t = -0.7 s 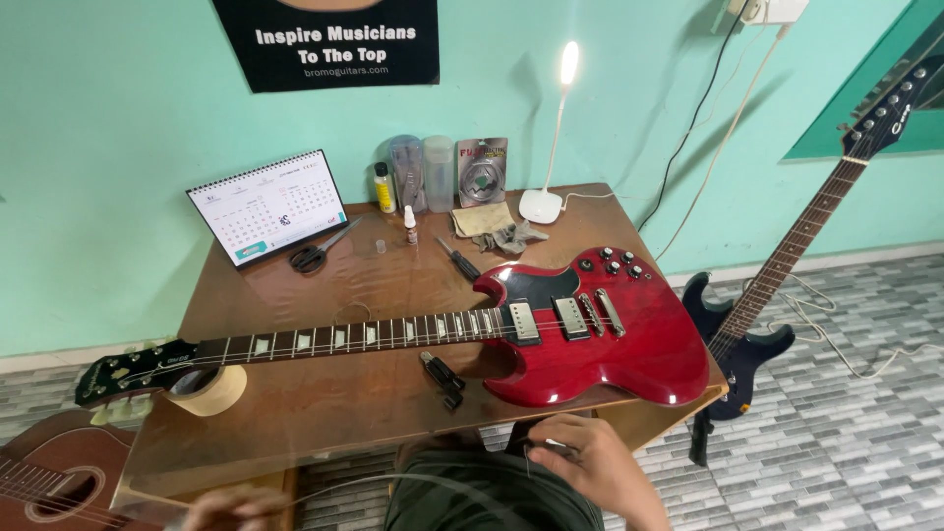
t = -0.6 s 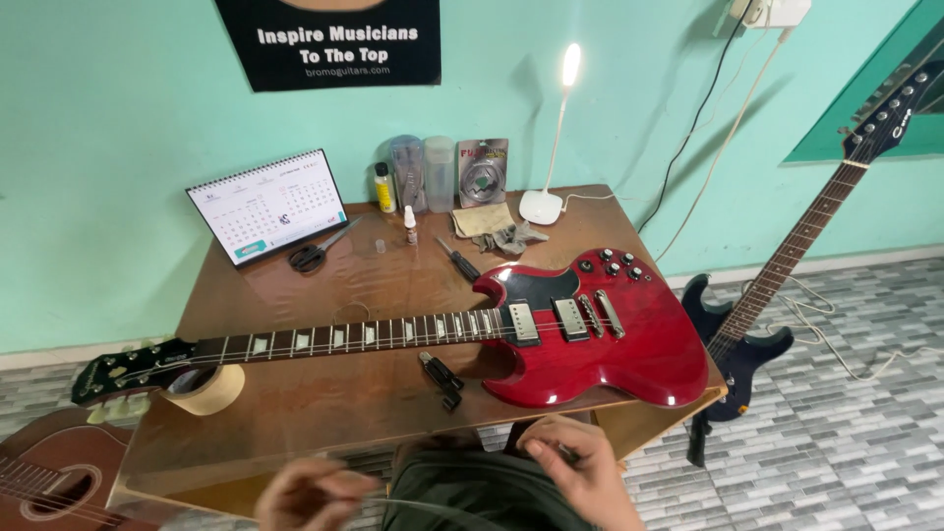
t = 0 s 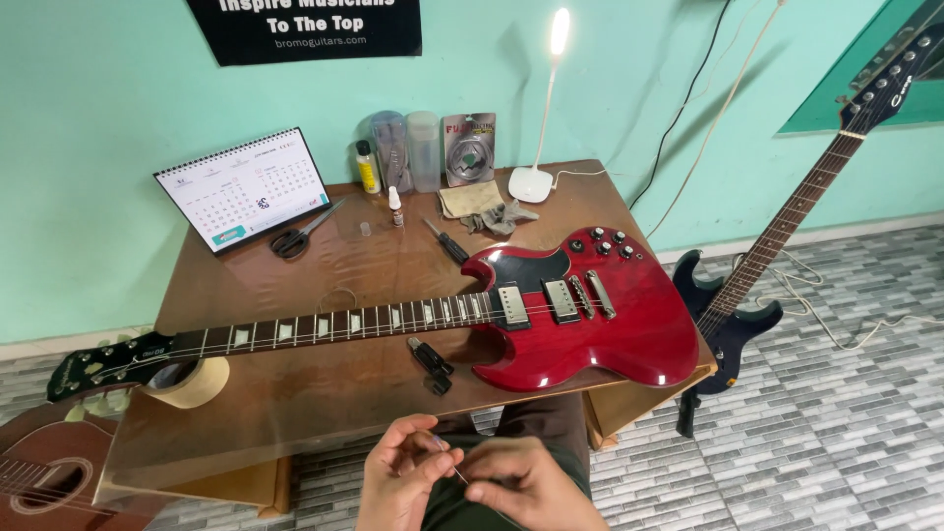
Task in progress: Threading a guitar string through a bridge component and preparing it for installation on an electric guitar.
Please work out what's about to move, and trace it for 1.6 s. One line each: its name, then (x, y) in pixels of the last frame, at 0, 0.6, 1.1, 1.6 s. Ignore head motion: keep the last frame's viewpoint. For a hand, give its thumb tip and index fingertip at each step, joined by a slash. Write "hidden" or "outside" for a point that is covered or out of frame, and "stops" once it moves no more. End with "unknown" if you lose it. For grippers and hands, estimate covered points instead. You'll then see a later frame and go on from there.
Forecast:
thin metal guitar string: (463, 478) (483, 494) (481, 508) (466, 509)
left hand: (448, 456)/(436, 423) (485, 464)/(478, 452) (482, 466)/(491, 469) (478, 456)/(477, 462)
right hand: (464, 494)/(461, 487) (476, 453)/(490, 460) (481, 458)/(494, 474) (476, 458)/(482, 467)

